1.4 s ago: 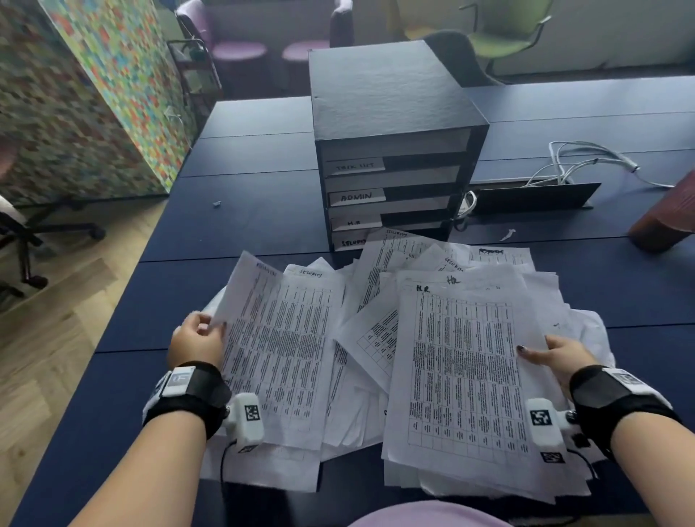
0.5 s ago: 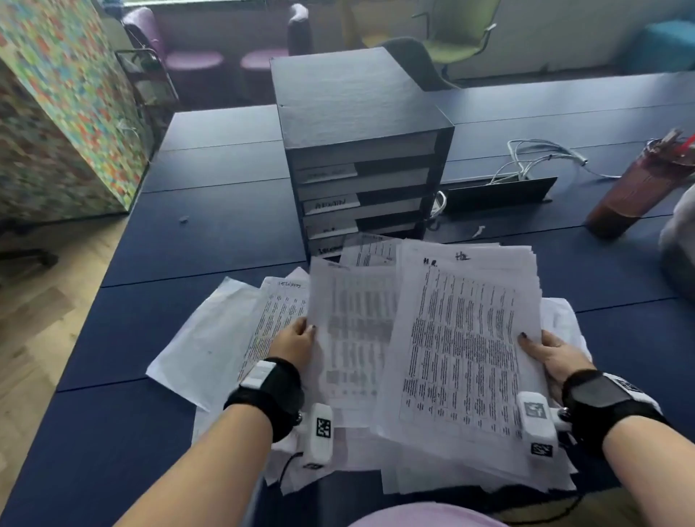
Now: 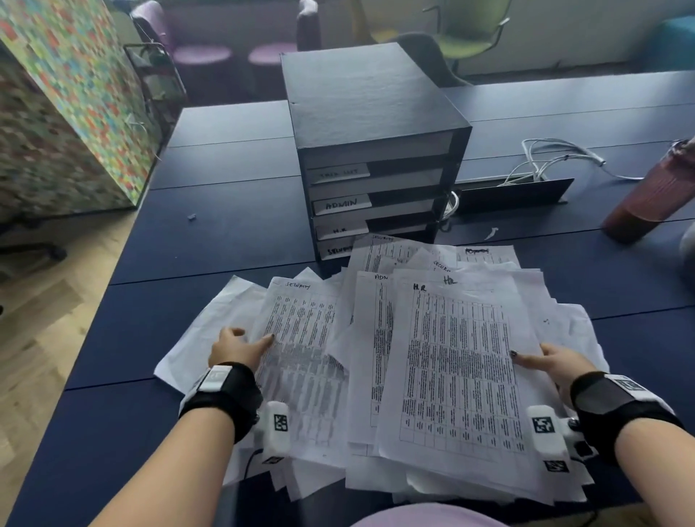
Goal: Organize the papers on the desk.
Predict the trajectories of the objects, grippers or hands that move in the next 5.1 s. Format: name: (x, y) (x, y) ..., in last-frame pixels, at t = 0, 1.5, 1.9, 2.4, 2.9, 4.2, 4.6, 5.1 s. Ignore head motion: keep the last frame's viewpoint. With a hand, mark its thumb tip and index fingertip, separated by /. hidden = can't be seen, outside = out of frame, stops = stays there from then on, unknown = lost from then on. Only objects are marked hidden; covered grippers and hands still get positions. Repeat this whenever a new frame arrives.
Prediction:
stack of printed sheets marked HR: (458, 375) (472, 368) (459, 372) (459, 371) (456, 372) (461, 371) stops
printed sheet marked Security: (302, 364) (368, 353) stops
creased sheets marked ADMIN: (212, 331) (212, 331) (212, 331) (221, 347) (253, 212) (177, 352) stops
printed sheets marked Task List: hidden hidden (311, 404) (311, 404) (311, 404) (311, 404) (307, 391) (293, 266)
left hand: (272, 336)/(243, 334) (325, 346)/(330, 339) (249, 352)/(229, 351) (210, 358)/(197, 377) (235, 211)/(236, 209) (268, 347)/(261, 336) (280, 336)/(277, 337) (248, 185)/(258, 182)
right hand: (501, 351)/(510, 352) (524, 357)/(515, 348) (510, 354)/(506, 350) (503, 349)/(506, 348) (508, 352)/(509, 350) (504, 353)/(510, 352) (506, 352)/(509, 348) (510, 349)/(518, 345)

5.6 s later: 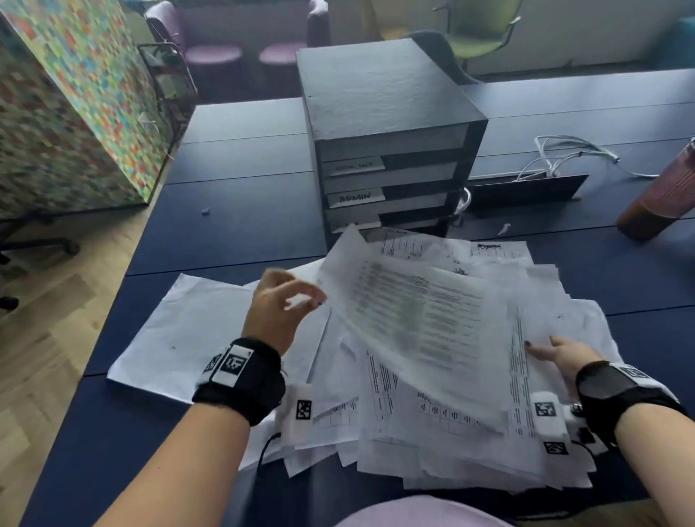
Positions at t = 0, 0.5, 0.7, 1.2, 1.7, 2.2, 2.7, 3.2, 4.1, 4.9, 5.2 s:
stack of printed sheets marked HR: (478, 369) (496, 372) (496, 368) (537, 321) (474, 340) (463, 357) (464, 356) (466, 357) hidden (494, 349) (532, 323)
creased sheets marked ADMIN: (195, 335) (195, 335) (195, 335) (195, 335) (195, 335) (224, 340) (221, 349) (232, 324) (442, 312) (346, 355) (355, 302)
printed sheets marked Task List: (418, 324) (395, 330) (379, 330) (346, 351) hidden hidden hidden hidden hidden hidden hidden
left hand: (319, 301)/(327, 302) (302, 335)/(304, 333) (282, 341)/(290, 323) (258, 314)/(271, 298) (335, 313)/(357, 298) (302, 395)/(293, 345) (293, 435)/(295, 362) (282, 373)/(289, 371) (312, 190)/(317, 168) (262, 321)/(272, 313) (269, 290)/(274, 272)
right hand: (522, 339)/(536, 338) (509, 344)/(525, 341) (525, 351)/(523, 340) (577, 326)/(573, 306) (534, 329)/(524, 318) (514, 354)/(513, 342) (515, 352)/(514, 341) (516, 351)/(517, 343) (521, 357)/(520, 348) (546, 337)/(543, 326) (585, 329)/(581, 313)

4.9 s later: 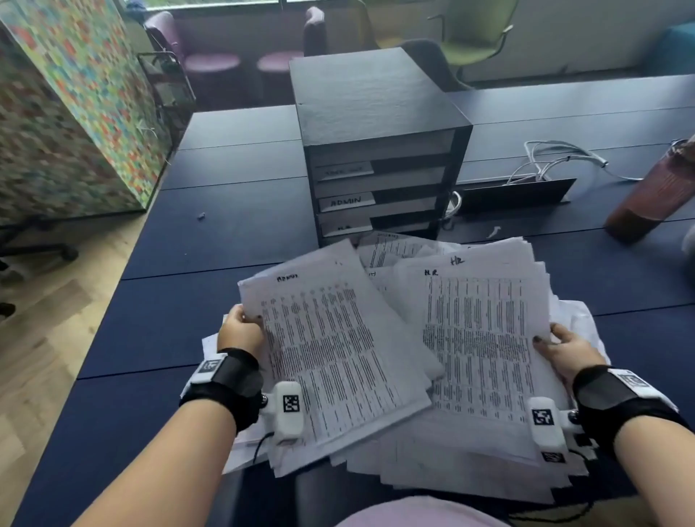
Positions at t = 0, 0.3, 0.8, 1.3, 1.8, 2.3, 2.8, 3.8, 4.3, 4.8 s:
stack of printed sheets marked HR: (483, 350) (519, 323) (538, 320) (470, 336) (446, 363) (442, 360) (490, 323) (452, 352) stops
creased sheets marked ADMIN: (331, 353) (339, 301) (342, 341) (371, 351) (366, 363) (366, 363) (366, 363) hidden hidden hidden
printed sheet marked Task List: hidden hidden hidden (305, 306) (305, 306) (308, 312) (298, 221) (365, 344) stops
left hand: (254, 322)/(263, 315) (260, 292)/(265, 275) (278, 311)/(281, 306) (340, 311)/(347, 309) (287, 326)/(273, 319) (266, 300)/(277, 295) (212, 212)/(214, 211) (288, 341)/(283, 338) (308, 335)/(296, 317) (312, 335)/(298, 326)
right hand: (534, 338)/(531, 327) (571, 328)/(566, 313) (584, 328)/(578, 313) (525, 326)/(515, 315) (501, 340)/(502, 334) (496, 351)/(492, 341) (539, 337)/(536, 326) (505, 341)/(503, 330) (494, 356)/(493, 347) (491, 358)/(495, 350)

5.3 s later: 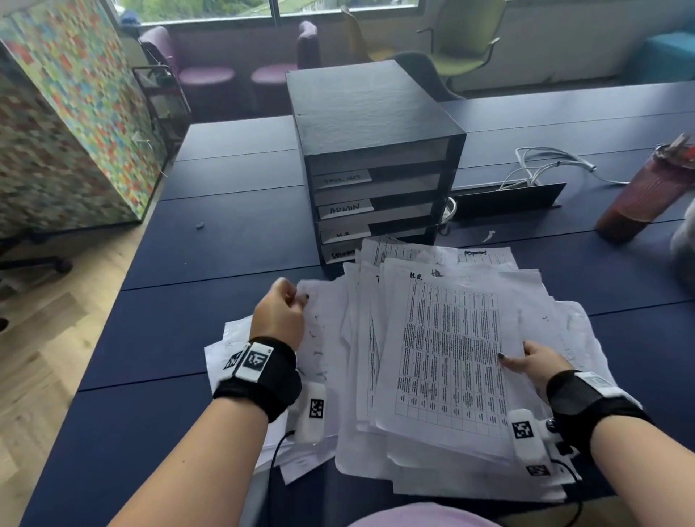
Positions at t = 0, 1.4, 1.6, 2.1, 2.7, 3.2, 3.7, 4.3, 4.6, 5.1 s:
stack of printed sheets marked HR: (452, 356) (474, 361) (488, 346) (486, 304) (454, 365) (459, 365) (458, 367) (472, 371) (473, 368) (470, 363)
printed sheet marked Admin: (324, 348) (371, 325) (340, 345) (384, 335) (371, 321) (371, 321) (371, 321) hidden hidden hidden
printed sheets with red mark and HR heading: hidden hidden hidden hidden (317, 349) (316, 293) (347, 177) (367, 335) (368, 350) (348, 342)
left hand: (299, 293)/(296, 302) (286, 338)/(291, 333) (249, 336)/(258, 328) (329, 317)/(341, 313) (310, 327)/(297, 327) (284, 261)/(282, 267) (269, 156)/(274, 146) (280, 323)/(286, 315) (294, 363)/(289, 350) (252, 342)/(265, 324)
right hand: (493, 359)/(495, 352) (509, 355)/(507, 338) (537, 348)/(534, 337) (527, 305)/(526, 304) (503, 359)/(506, 359) (502, 363)/(502, 359) (502, 364)/(502, 363) (506, 360)/(504, 357) (508, 358)/(508, 351) (507, 359)/(503, 344)

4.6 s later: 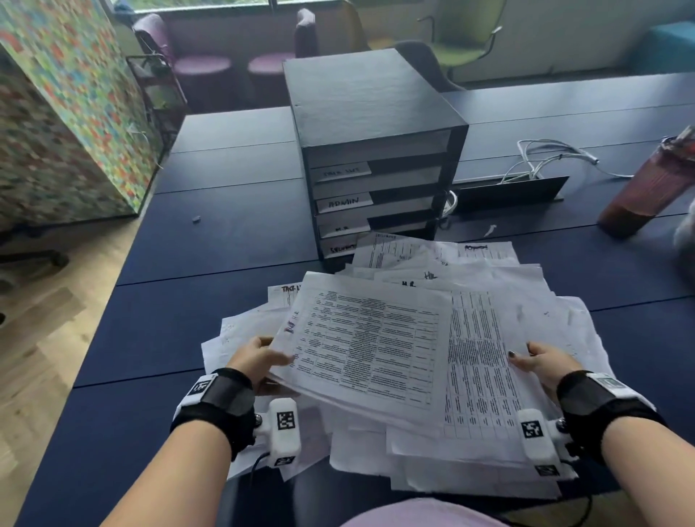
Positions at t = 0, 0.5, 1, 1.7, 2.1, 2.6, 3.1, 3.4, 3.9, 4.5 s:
stack of printed sheets marked HR: (472, 364) (470, 359) (481, 332) (450, 360) (453, 362) (454, 362) (453, 360) (455, 361) (458, 362) (467, 364)
printed sheets with red mark and HR heading: (367, 346) (347, 338) (416, 359) (441, 366) (444, 367) (447, 366) (447, 365) (449, 366) (449, 368) (458, 366)
printed sheet with red crossed-out heading: hidden hidden hidden (294, 366) (294, 366) (284, 370) (283, 361) (277, 263) (382, 324) (368, 350)
left hand: (293, 359)/(287, 346) (250, 339)/(263, 320) (327, 298)/(327, 295) (291, 333)/(288, 319) (239, 334)/(222, 335) (250, 340)/(242, 342) (233, 317)/(231, 319) (214, 216)/(218, 212) (302, 278)/(306, 270) (289, 349)/(283, 331)
right hand: (508, 354)/(508, 347) (507, 355)/(503, 340) (508, 345)/(486, 328) (496, 336)/(497, 330) (500, 341)/(503, 344) (501, 342)/(503, 343) (499, 342)/(501, 342) (505, 343)/(508, 340) (499, 341)/(507, 346) (504, 343)/(511, 334)

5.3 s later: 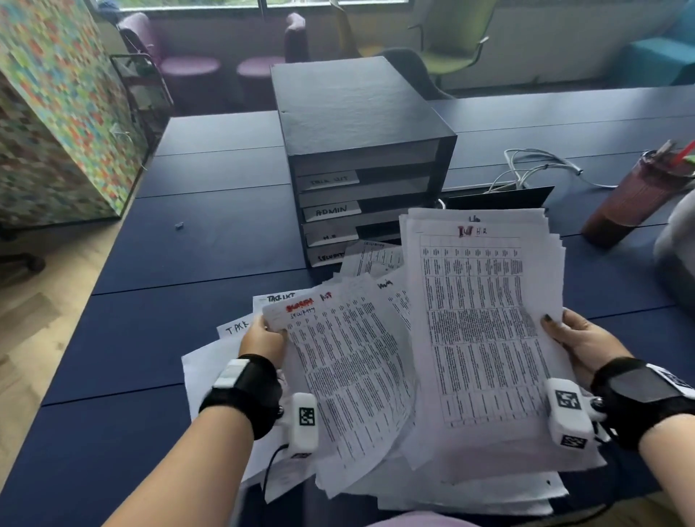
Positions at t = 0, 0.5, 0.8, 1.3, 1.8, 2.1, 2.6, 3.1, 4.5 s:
stack of printed sheets marked HR: (483, 331) (440, 333) (468, 302) (460, 315) (430, 368) (431, 368) (433, 367) (448, 373) (441, 357)
printed sheets with red mark and HR heading: (480, 335) (437, 338) (465, 306) (458, 318) (426, 371) (428, 371) (429, 370) (443, 376) (438, 361)
printed sheet with red crossed-out heading: (345, 375) (337, 349) (325, 317) (361, 361) (348, 338) (348, 338) (348, 338) hidden hidden
printed sheet with black heading: hidden hidden hidden hidden (292, 354) (295, 344) (320, 236) (371, 347) (360, 351)
left hand: (282, 331)/(286, 323) (309, 300)/(309, 294) (253, 304)/(260, 297) (328, 324)/(334, 318) (279, 331)/(259, 334) (283, 320)/(283, 319) (255, 206)/(258, 212) (277, 324)/(278, 307) (342, 330)/(347, 326)
right hand: (541, 318)/(535, 313) (496, 315)/(489, 304) (527, 288)/(518, 278) (522, 300)/(510, 287) (473, 363)/(478, 357) (479, 369)/(484, 362) (488, 369)/(487, 363) (486, 368)/(484, 361) (506, 343)/(499, 336)

